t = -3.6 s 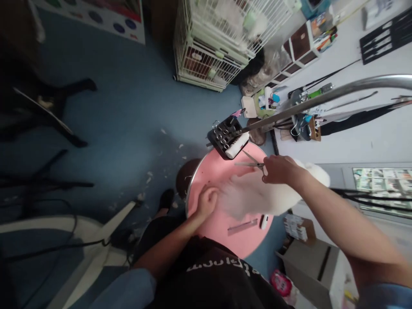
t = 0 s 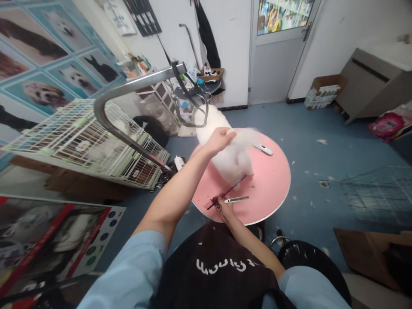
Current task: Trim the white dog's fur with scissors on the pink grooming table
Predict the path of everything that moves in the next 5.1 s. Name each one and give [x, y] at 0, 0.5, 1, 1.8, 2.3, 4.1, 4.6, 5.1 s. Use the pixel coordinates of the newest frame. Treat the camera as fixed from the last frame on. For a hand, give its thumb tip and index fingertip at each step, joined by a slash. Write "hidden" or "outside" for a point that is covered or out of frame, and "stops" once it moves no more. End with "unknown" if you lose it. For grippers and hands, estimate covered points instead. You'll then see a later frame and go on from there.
silver grooming scissors: [232, 200] [224, 179] [230, 179] [238, 179] [250, 196] [245, 178] [253, 174] [258, 182]
long metal comb: [229, 191] [223, 172] [228, 172] [234, 172] [249, 188] [239, 174] [247, 167] [254, 179]
fluffy white dog: [225, 150] [223, 141] [224, 139] [225, 143] [225, 145] [225, 141] [224, 140] [227, 143]
left hand: [236, 133]/[232, 140] [239, 133]/[235, 141] [232, 130]/[228, 137] [232, 132]/[227, 138] [231, 132]/[227, 138] [231, 130]/[227, 137] [228, 131]/[224, 138] [244, 177]/[241, 179]
right hand: [218, 197]/[220, 197] [211, 176]/[213, 179] unknown

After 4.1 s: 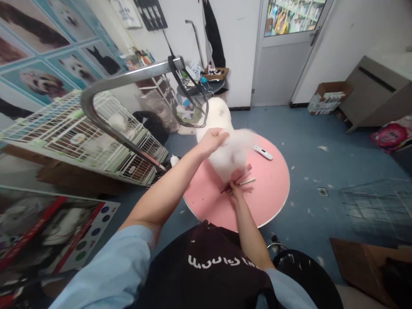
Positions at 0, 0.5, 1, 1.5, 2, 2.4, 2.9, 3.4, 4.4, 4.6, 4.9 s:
silver grooming scissors: [242, 184] [251, 180] [256, 188] [261, 196] [260, 198] [273, 230] outside outside outside outside hidden
long metal comb: [237, 179] [246, 171] [251, 183] [257, 195] stops
left hand: [230, 134]/[226, 140] [227, 134]/[222, 142] [241, 184]/[238, 186] [220, 208]/[226, 215] [223, 222]/[229, 220] [293, 248]/[299, 246] outside outside outside outside outside

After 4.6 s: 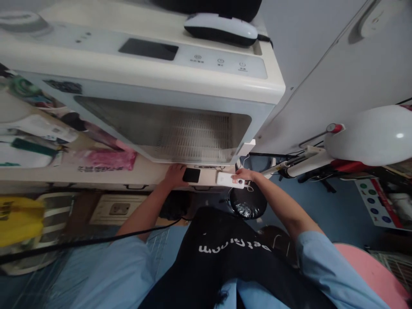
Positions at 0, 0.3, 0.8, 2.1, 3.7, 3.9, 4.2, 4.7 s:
silver grooming scissors: [217, 175] hidden hidden hidden hidden hidden [244, 184] [242, 173]
black smartphone: [191, 175] [190, 176] [190, 176] [215, 188] [194, 182] [192, 181] [189, 179] [189, 177]
left hand: [186, 184]/[186, 168] [186, 184]/[185, 169] [187, 185]/[186, 171] [207, 180]/[208, 166] [189, 176]/[193, 180] unknown
right hand: [231, 178]/[235, 181] [229, 175]/[232, 174] [230, 175]/[233, 172] [217, 202]/[220, 198] [216, 202]/[218, 198] [220, 200]/[220, 199] [247, 186]/[245, 182] [241, 177]/[240, 176]

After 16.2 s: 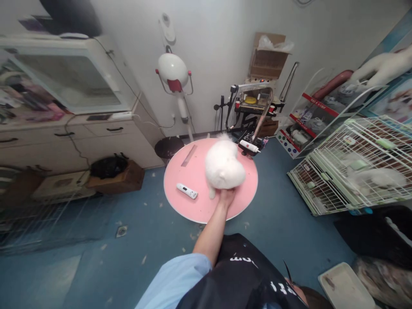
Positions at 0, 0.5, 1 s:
left hand: [228, 184]/[228, 181] [222, 177]/[222, 175] [226, 172]/[226, 170]

